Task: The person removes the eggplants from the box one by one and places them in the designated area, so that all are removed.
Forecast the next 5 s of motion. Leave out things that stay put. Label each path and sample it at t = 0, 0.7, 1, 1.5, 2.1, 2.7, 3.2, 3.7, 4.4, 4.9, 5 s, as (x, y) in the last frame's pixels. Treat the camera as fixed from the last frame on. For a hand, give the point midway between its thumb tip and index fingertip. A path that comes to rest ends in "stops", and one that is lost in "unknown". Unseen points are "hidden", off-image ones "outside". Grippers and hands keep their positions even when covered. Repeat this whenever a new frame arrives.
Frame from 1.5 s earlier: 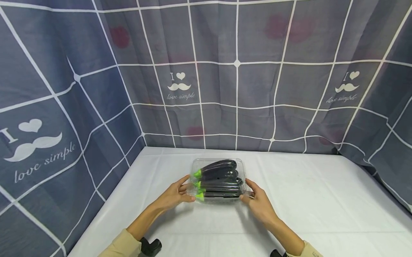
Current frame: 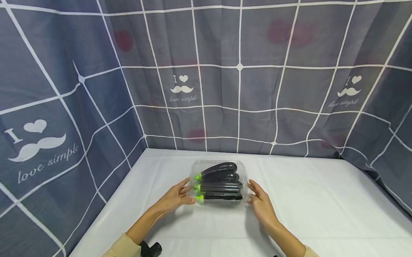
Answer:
right hand: (251, 189) (247, 191) (247, 192) (247, 191) (251, 173) (227, 160) (217, 159) (216, 165) stops

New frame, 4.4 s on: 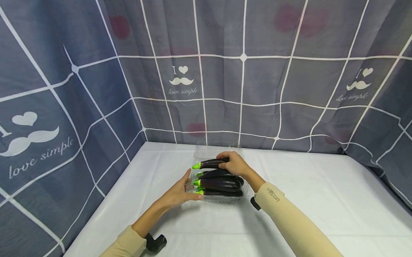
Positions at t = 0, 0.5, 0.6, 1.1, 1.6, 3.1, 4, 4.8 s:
dark purple eggplant with green stem: (216, 163) (216, 164) (216, 163) (215, 162) (219, 152) (254, 165) (260, 179) (258, 185)
right hand: (217, 163) (217, 163) (216, 162) (216, 161) (221, 153) (253, 161) (258, 177) (256, 184)

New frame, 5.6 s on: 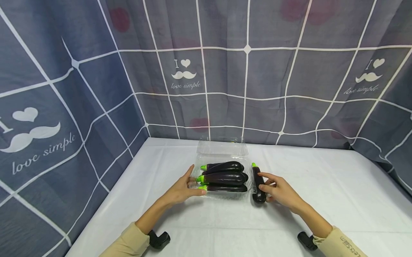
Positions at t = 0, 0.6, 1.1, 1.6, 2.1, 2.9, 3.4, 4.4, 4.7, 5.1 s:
dark purple eggplant with green stem: (222, 178) (222, 178) (222, 178) (222, 178) (222, 178) (222, 178) (222, 178) (222, 176) (221, 168) (221, 164)
right hand: (257, 182) (257, 181) (258, 181) (257, 181) (258, 173) (244, 166) (230, 159) (214, 166) (216, 165) (219, 164)

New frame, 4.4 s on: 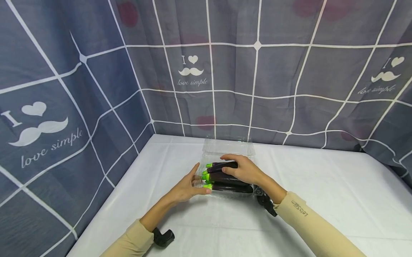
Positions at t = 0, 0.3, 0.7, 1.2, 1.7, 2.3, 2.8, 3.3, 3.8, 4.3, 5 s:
dark purple eggplant with green stem: (227, 176) (226, 167) (227, 163) (227, 163) (227, 162) (233, 152) (246, 153) (257, 158) (268, 164) (276, 175) (278, 185)
right hand: (220, 165) (222, 164) (225, 164) (225, 164) (226, 163) (231, 155) (243, 154) (252, 155) (264, 159) (270, 170) (272, 181)

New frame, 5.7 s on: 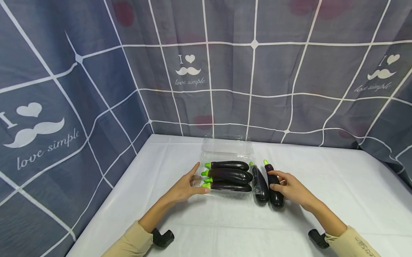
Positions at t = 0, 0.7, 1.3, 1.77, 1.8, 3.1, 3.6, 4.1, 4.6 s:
right hand: (268, 181) (270, 182) (270, 180) (272, 177) (273, 176) (237, 168) (225, 169) (221, 171) (223, 173)

